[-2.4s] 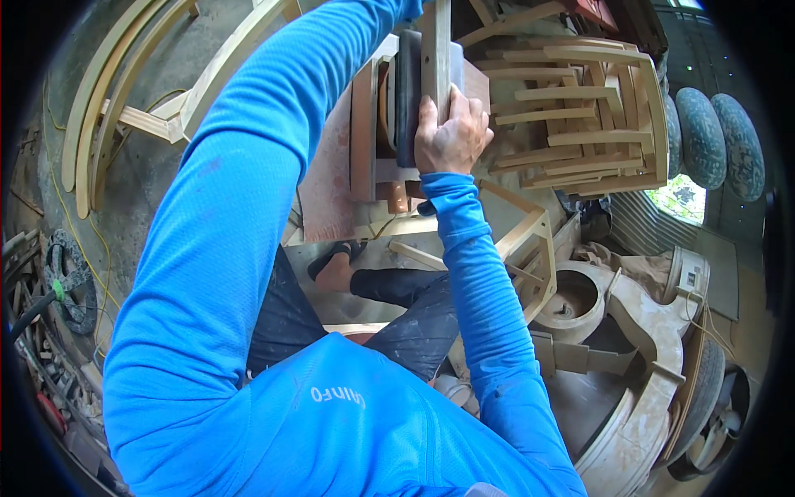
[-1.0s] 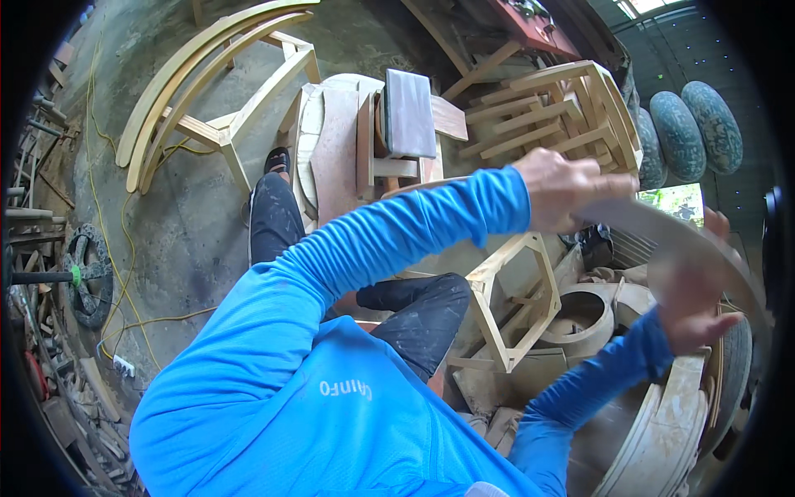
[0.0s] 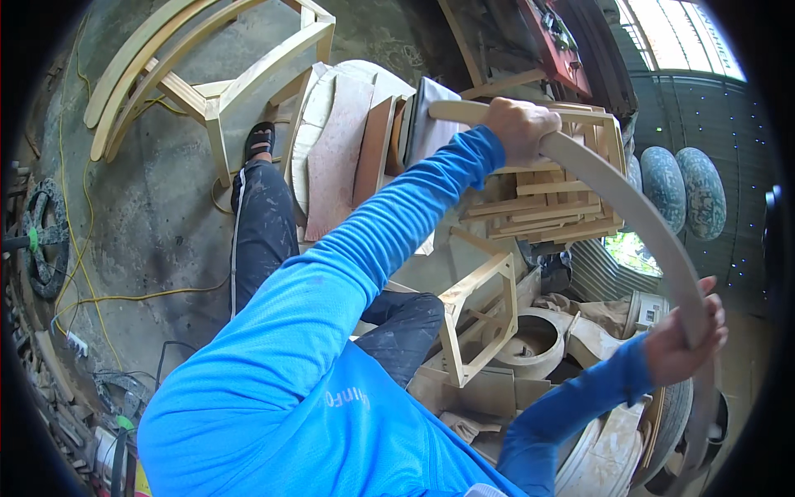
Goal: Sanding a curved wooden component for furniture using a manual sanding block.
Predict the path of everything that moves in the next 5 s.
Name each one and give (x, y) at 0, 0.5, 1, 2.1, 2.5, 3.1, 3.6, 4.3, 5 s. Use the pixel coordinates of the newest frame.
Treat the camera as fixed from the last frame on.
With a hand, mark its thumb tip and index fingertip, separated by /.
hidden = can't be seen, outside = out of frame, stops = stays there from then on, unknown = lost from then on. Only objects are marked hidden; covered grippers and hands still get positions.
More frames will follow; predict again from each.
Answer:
curved wooden rail: (640, 214) (535, 261) (643, 284) (637, 241) (634, 83) (660, 141) (521, 260) (561, 330) (548, 332)
left hand: (554, 149)/(551, 128) (494, 162)/(505, 148) (549, 220)/(546, 208) (545, 157)/(541, 142) (544, 112)/(529, 94) (548, 120)/(537, 104) (489, 156)/(505, 144) (506, 249)/(528, 229) (602, 318)/(596, 274)
right hand: (721, 335)/(713, 335) (538, 375)/(558, 371) (693, 381)/(702, 362) (679, 350)/(690, 337) (731, 112)/(714, 91) unknown

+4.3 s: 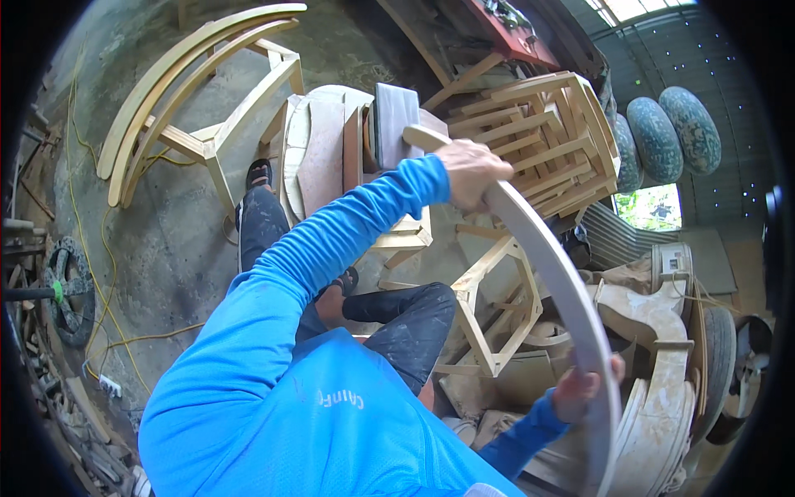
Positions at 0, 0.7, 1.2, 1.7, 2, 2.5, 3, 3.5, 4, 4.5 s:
curved wooden rail: (555, 271) (545, 278) (435, 268) (540, 316) (555, 248) (576, 284) (547, 232) (549, 212) (545, 112) (578, 140)
left hand: (482, 208)/(497, 184) (589, 242)/(573, 204) (436, 177)/(442, 159) (493, 218)/(481, 198) (478, 181)/(481, 143) (477, 211)/(484, 189) (493, 187)/(511, 177) (472, 172)/(471, 157) (507, 155)/(490, 143) (539, 222)/(525, 191)
right hand: (593, 378)/(618, 354) (466, 369)/(494, 350) (424, 374)/(443, 357) (551, 444)/(560, 428) (591, 405)/(598, 385) (619, 426)/(626, 410) (629, 286)/(629, 270) (614, 246)/(621, 230) (607, 26)/(593, 21) (561, 207)/(557, 171)

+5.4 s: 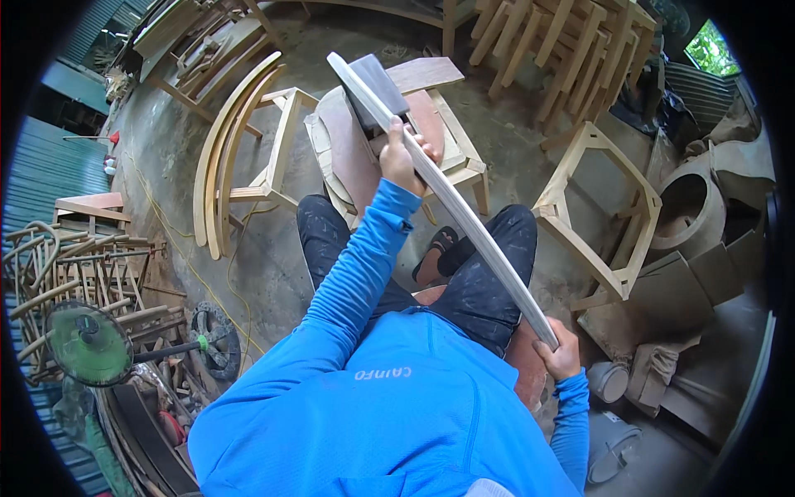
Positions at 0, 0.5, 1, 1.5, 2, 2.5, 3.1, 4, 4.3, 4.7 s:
curved wooden rail: (462, 214) (431, 152) (372, 71) (461, 204) (416, 108) (368, 67) (511, 193) (382, 72) (469, 144) (502, 195)
left hand: (391, 121)/(411, 131) (393, 86)/(355, 75) (382, 67)/(364, 54) (410, 118)/(393, 91) (398, 73)/(386, 58) (397, 70)/(389, 55) (504, 150)/(479, 120) (395, 68)/(375, 55) (441, 140)/(445, 124) (490, 188)/(492, 170)
right hand: (533, 346)/(540, 322) (500, 267)/(506, 251) (414, 118)/(412, 91) (550, 359)/(552, 328) (472, 222)/(481, 207) (401, 127)/(402, 138) (540, 407)/(542, 388) (469, 131)/(450, 98) (622, 248)/(607, 215) (686, 363)/(712, 288)

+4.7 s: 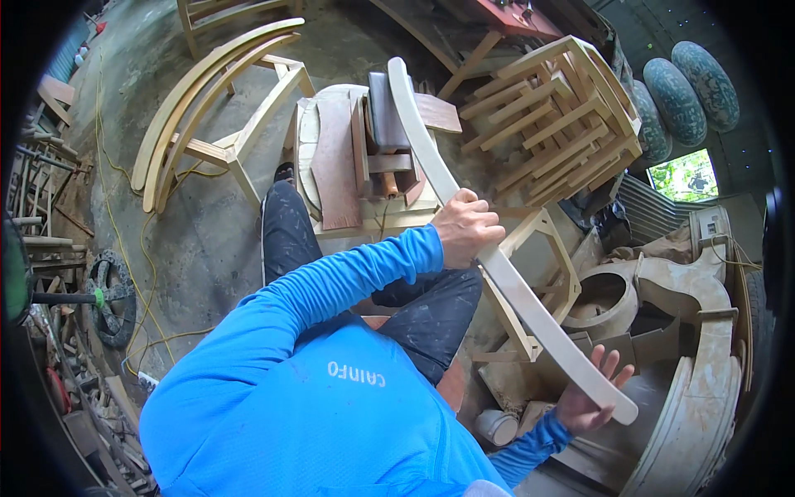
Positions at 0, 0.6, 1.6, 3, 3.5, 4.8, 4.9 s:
curved wooden rail: (494, 263) (408, 80) (565, 237) (530, 211) (566, 246) (548, 221) (627, 206)
left hand: (477, 251)/(490, 240) (434, 126)/(430, 78) (523, 214)/(522, 189) (521, 217)/(514, 195) (565, 248)/(559, 235) (494, 169)/(519, 152) (564, 159)/(583, 144)
right hand: (611, 409)/(632, 364) (453, 105)/(466, 100) unknown

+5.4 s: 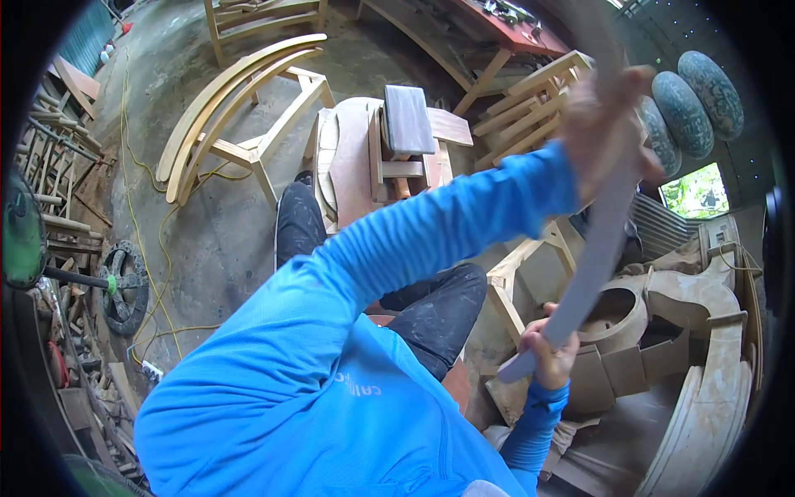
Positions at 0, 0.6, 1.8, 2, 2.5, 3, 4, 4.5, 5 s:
curved wooden rail: (615, 186) (480, 223) (453, 180) (470, 218) (450, 148) (425, 101) (504, 229) (481, 139) (406, 84)
left hand: (637, 75)/(629, 82) (471, 164)/(447, 124) (429, 107)/(417, 84) (450, 144)/(432, 114) (436, 110)/(421, 91) (389, 119)/(384, 94) (482, 212)/(490, 202) (457, 129)/(452, 103) (429, 86)/(422, 84)
right hand: (532, 334)/(544, 307) (490, 367)/(505, 344) (493, 316)/(498, 289) (504, 372)/(513, 351) (491, 245)/(496, 217) (422, 109)/(430, 100) (645, 392)/(641, 354) (585, 187)/(589, 183) (430, 97)/(441, 88)

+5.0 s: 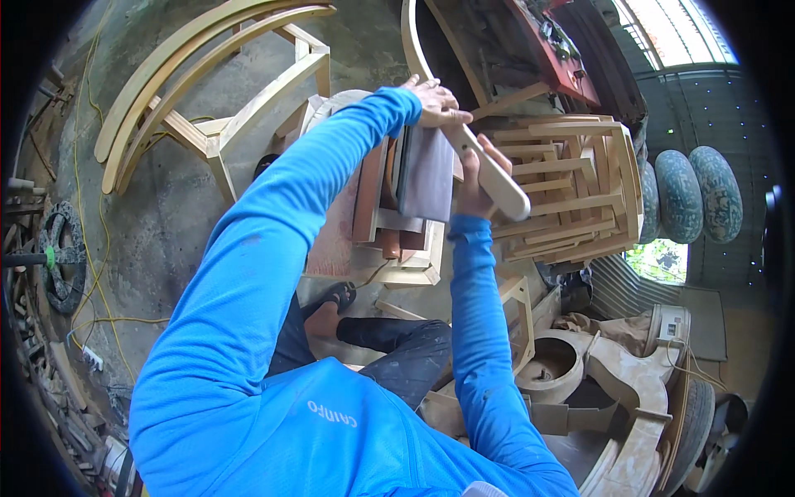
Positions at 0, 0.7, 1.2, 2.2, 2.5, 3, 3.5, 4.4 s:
curved wooden rail: (441, 112) (549, 373) (525, 323) (488, 288) (530, 396) (580, 334) (566, 361) (456, 366)
left hand: (468, 124)/(454, 108) (543, 413)/(530, 354) (526, 256)/(497, 229) (451, 237)/(504, 199) (485, 296)/(506, 287) (525, 234)/(549, 221) (548, 273)/(559, 271) (465, 192)/(492, 221)
right hand: (472, 153)/(491, 147) outside/(638, 485) (547, 458)/(571, 445) (505, 433)/(520, 430) outside outside outside/(604, 460) (460, 477)/(465, 475)

